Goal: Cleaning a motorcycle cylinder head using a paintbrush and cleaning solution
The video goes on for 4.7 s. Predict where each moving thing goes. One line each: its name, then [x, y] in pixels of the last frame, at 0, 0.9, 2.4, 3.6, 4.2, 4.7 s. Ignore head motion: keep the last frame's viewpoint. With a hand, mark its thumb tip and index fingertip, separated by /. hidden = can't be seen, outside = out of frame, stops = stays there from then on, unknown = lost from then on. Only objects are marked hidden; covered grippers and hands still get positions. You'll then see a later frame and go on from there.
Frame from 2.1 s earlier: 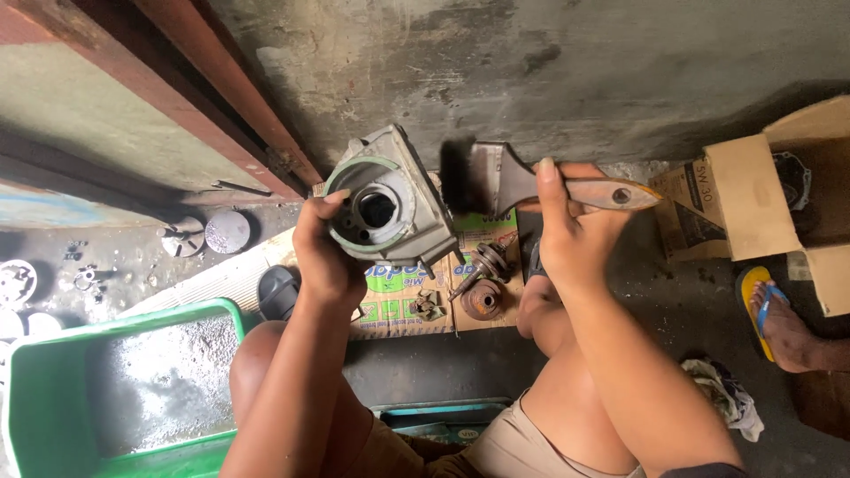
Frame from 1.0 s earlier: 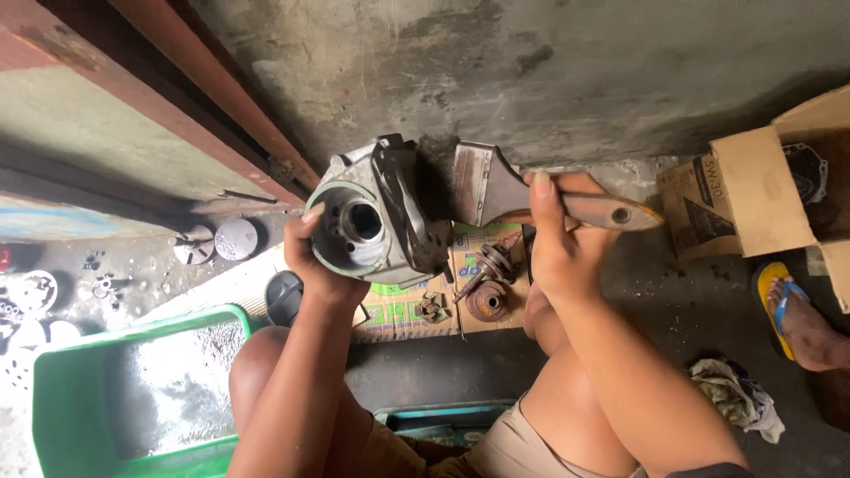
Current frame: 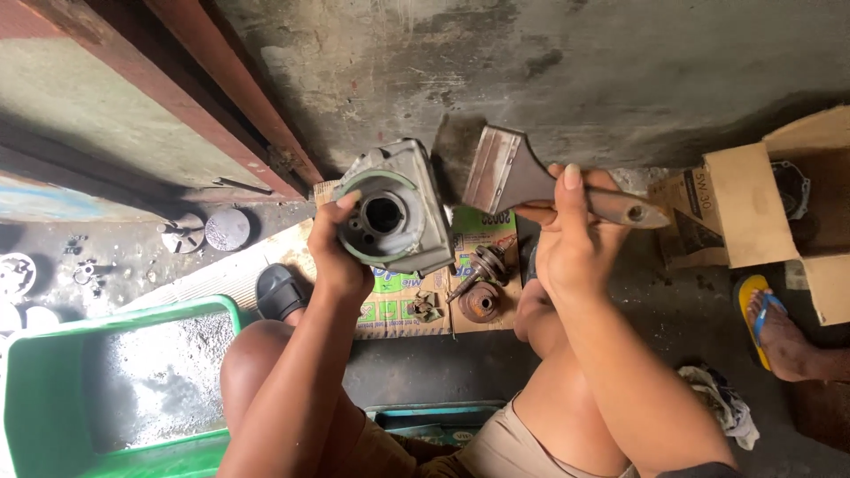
gray metal cylinder head: [390, 210] [393, 205] [385, 216] [432, 225] [421, 225] [420, 225]
wide paintbrush with orange-tipped handle: [545, 187] [525, 193] [469, 217] [499, 222] [492, 220] [490, 220]
left hand: [350, 197]/[367, 185] [362, 203]/[350, 191] [368, 218]/[320, 205] [415, 211]/[388, 204] [404, 211]/[380, 206] [400, 209]/[374, 207]
right hand: [574, 178]/[571, 182] [541, 181]/[533, 185] [428, 219]/[456, 192] [463, 212]/[483, 243] [459, 213]/[475, 241] [459, 212]/[475, 241]

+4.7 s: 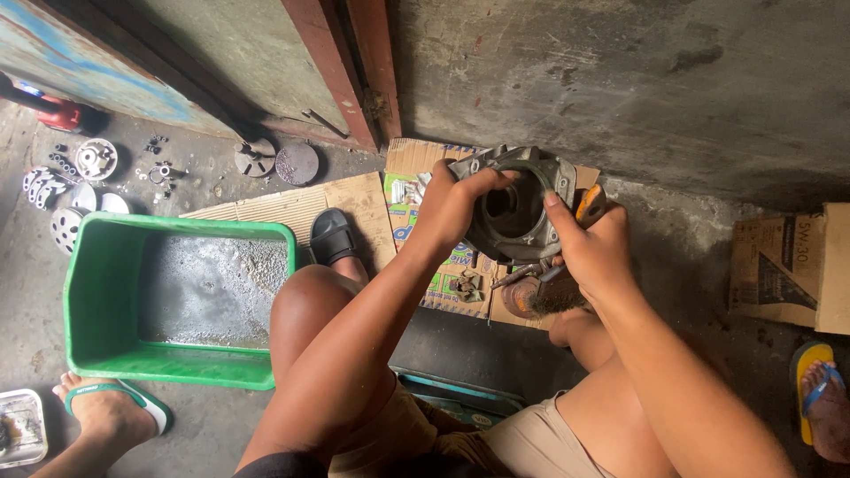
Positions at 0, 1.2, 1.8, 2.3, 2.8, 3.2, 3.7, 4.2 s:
left hand: [520, 179]/[472, 171] [526, 175]/[478, 168] [510, 175]/[465, 167] [506, 175]/[458, 164] [502, 173]/[454, 165] [504, 169]/[456, 164] [510, 170]/[459, 165] [525, 159]/[479, 146]

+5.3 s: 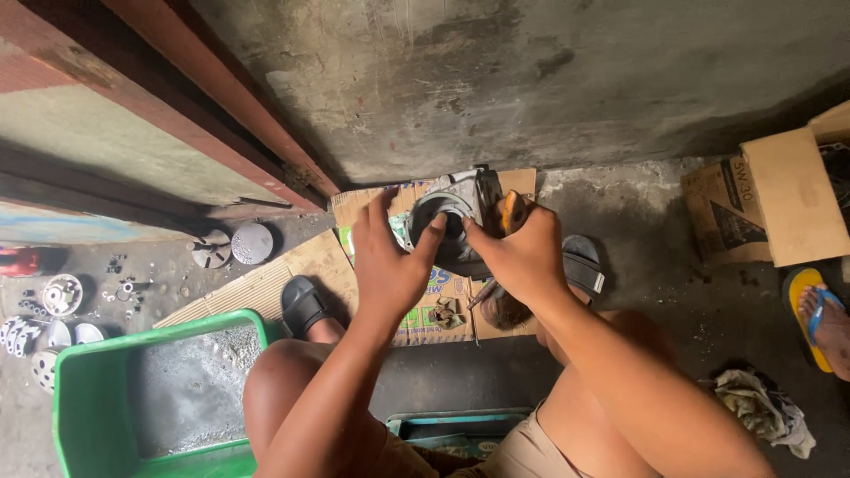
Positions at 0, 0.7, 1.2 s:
left hand: [445, 221]/[396, 191] [476, 293]/[443, 177] [484, 292]/[448, 178]

